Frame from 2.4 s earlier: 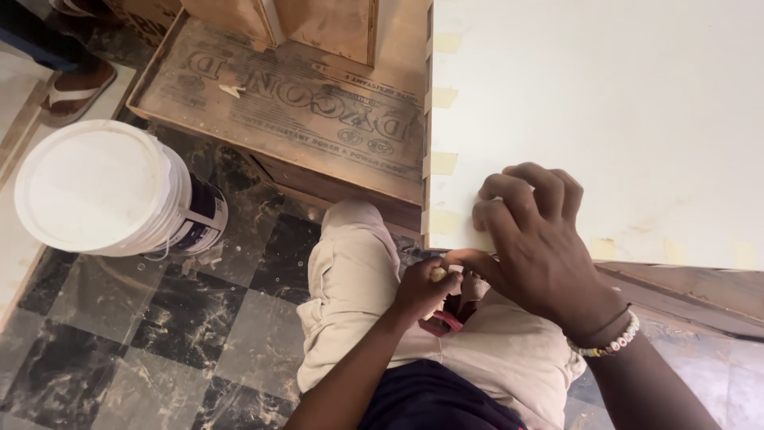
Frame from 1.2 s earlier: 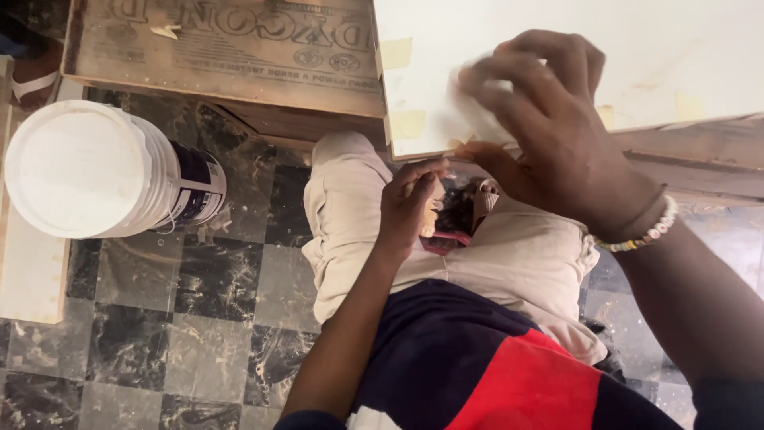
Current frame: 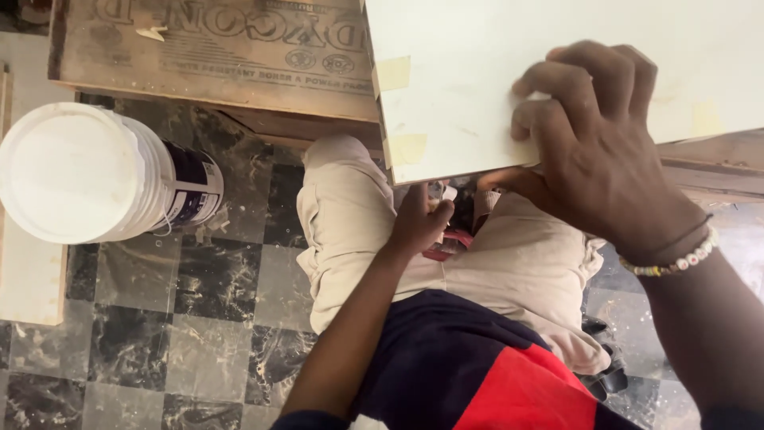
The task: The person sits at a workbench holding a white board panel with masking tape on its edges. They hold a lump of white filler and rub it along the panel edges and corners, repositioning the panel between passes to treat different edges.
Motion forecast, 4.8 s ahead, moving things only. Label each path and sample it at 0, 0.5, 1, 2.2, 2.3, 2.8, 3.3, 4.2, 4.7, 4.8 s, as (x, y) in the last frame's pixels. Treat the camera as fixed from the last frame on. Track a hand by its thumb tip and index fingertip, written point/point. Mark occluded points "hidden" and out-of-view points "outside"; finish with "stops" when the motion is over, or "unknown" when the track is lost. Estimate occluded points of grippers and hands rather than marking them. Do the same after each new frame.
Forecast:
white board panel: (549, 66) (564, 44) outside outside outside outside outside outside stops
crumpled wad of masking tape: (439, 197) (440, 196) (435, 202) (499, 201) (490, 196) (414, 218) (422, 220) (428, 220) (495, 201) (502, 202)
left hand: (446, 196)/(435, 176) (444, 202)/(441, 193) (438, 206)/(435, 194) (516, 190)/(520, 182) (506, 184)/(509, 182) (421, 187)/(428, 192) (428, 207)/(433, 176) (435, 209)/(443, 169) (521, 167)/(515, 131) (529, 161)/(525, 128)
right hand: (471, 194)/(523, 124) (477, 182)/(523, 126) (504, 140)/(518, 134) (518, 241)/(535, 221) (558, 226)/(586, 202) (563, 137)/(581, 105) (501, 127)/(548, 74) (571, 98)/(574, 106) (554, 129)/(573, 98) (560, 124)/(573, 115)

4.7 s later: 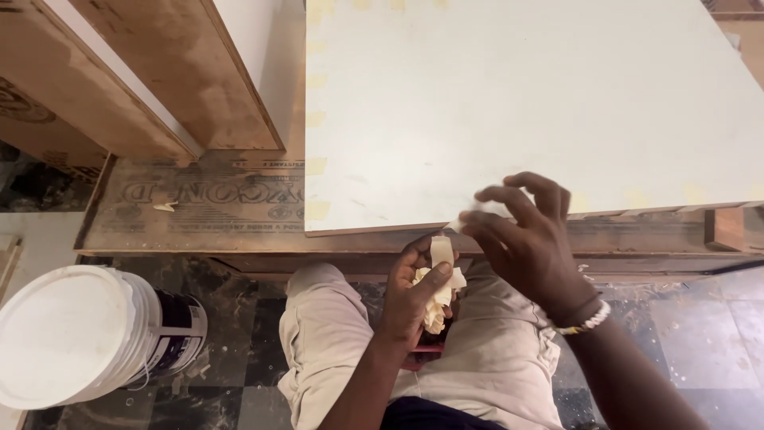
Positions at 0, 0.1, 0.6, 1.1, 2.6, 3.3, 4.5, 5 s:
crumpled wad of masking tape: (438, 296) (443, 297) (440, 252) (412, 311) (472, 250) (422, 311) (430, 312) (556, 266)
left hand: (449, 267)/(446, 239) (454, 262)/(451, 237) (449, 237)/(455, 237) (414, 296)/(414, 303) (478, 246)/(471, 247) (428, 300)/(424, 309) (438, 304)/(436, 309) (573, 263)/(575, 260)
right hand: (463, 237)/(468, 216) (467, 233)/(473, 226) (509, 249)/(527, 232) (500, 230)/(529, 202) (574, 238)/(599, 222) (583, 218)/(613, 201) (606, 189)/(610, 180) (593, 255)/(600, 251)

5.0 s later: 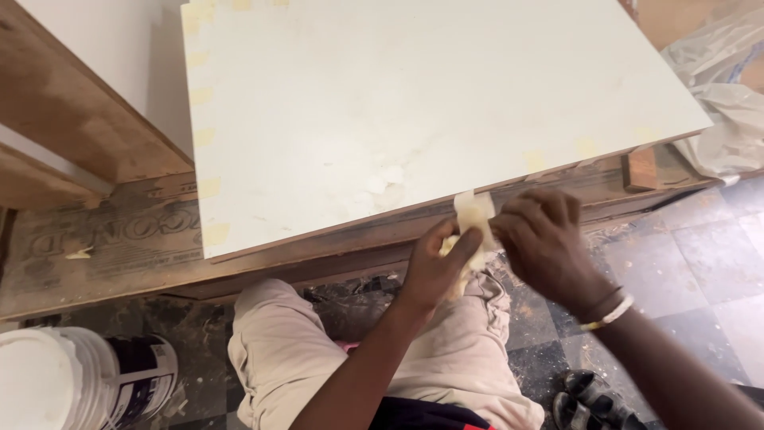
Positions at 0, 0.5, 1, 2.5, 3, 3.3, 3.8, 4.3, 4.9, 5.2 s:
crumpled wad of masking tape: (466, 242) (454, 219) (371, 302) (444, 265) (355, 308) (359, 311) (355, 308) stops
left hand: (477, 237)/(484, 232) (456, 215)/(453, 205) (380, 293)/(379, 297) (446, 260)/(448, 259) (359, 302)/(362, 307) (363, 302)/(367, 308) (357, 303)/(362, 306) stops
right hand: (494, 224)/(500, 219) (508, 196)/(542, 152) (516, 181)/(554, 158) (605, 154)/(655, 131) (611, 161)/(646, 147) (601, 170)/(633, 131) (633, 141)/(635, 140) (630, 140)/(631, 139) (656, 145)/(663, 123) (655, 157)/(658, 156)

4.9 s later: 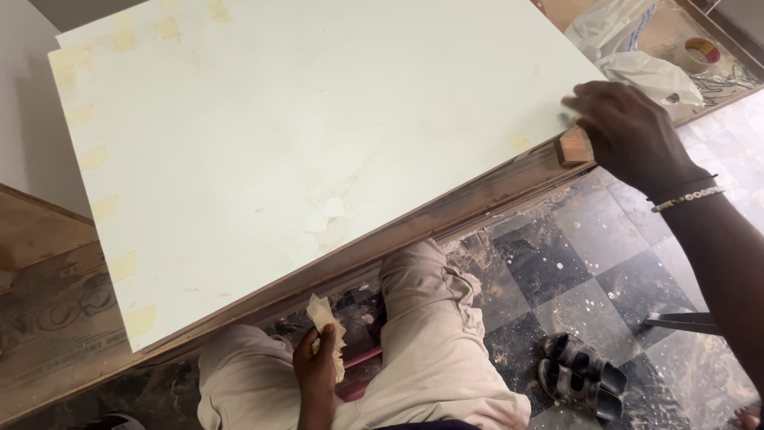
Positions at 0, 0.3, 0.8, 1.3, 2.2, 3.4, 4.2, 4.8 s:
crumpled wad of masking tape: (328, 334) (328, 334) (329, 330) (389, 322) (348, 354) (351, 359) (370, 356) (351, 377)
left hand: (329, 327)/(333, 326) (329, 325)/(333, 325) (331, 323)/(336, 324) (399, 322)/(407, 318) (346, 333)/(344, 325) (326, 326)/(352, 338) (362, 331)/(361, 304) (298, 343)/(346, 310)
right hand: (583, 118)/(585, 97) (584, 129)/(586, 127) (533, 165)/(530, 168) (418, 352)/(421, 349) (507, 176)/(524, 132) (531, 174)/(528, 184) (388, 370)/(402, 366) (341, 392)/(328, 341)

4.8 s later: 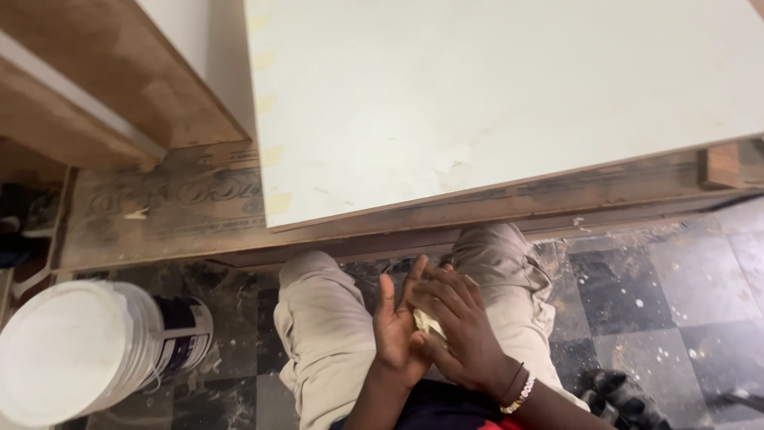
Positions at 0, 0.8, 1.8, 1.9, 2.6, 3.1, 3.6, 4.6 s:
white board panel: (489, 90) (482, 68) (454, 89) (454, 99) (456, 108) (450, 117) stops
crumpled wad of masking tape: (427, 324) (275, 261) (376, 337) (402, 349) (490, 343) (399, 316) (401, 315) (395, 267)
left hand: (385, 278)/(435, 265) (219, 222)/(268, 215) (366, 280)/(388, 296) (397, 294)/(412, 315) (514, 304)/(524, 307) (411, 278)/(400, 293) (414, 277)/(403, 291) (405, 236)/(419, 254)
right hand: (418, 333)/(418, 284) (544, 214)/(603, 171) (547, 188)/(587, 152) (556, 171)/(606, 143) (631, 117)/(633, 71) (384, 255)/(406, 197) (385, 222)/(417, 196) (415, 290)/(419, 276)

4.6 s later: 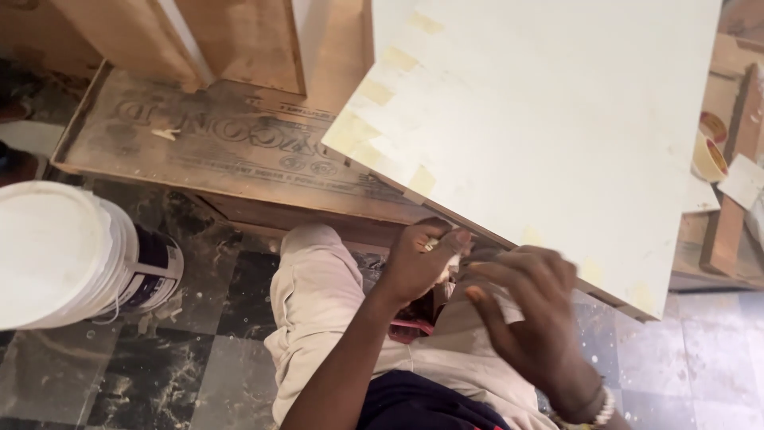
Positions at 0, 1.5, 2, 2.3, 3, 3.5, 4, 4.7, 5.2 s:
crumpled wad of masking tape: (442, 257) (418, 312) (413, 307) (416, 304) (477, 274) (423, 286) (420, 283) (456, 323) (507, 330)
left hand: (464, 231)/(467, 251) (430, 290)/(436, 288) (424, 283)/(428, 290) (424, 274)/(429, 287) (516, 269)/(508, 280) (436, 281)/(437, 269) (423, 288)/(437, 281) (474, 286)/(481, 289) (529, 308)/(542, 298)
right hand: (473, 283)/(479, 271) (548, 230)/(551, 220) (546, 241)/(557, 229) (543, 247)/(547, 232) (525, 326)/(534, 310) (564, 287)/(620, 268) (575, 283)/(625, 282) (629, 270)/(638, 270) (597, 286)/(604, 297)

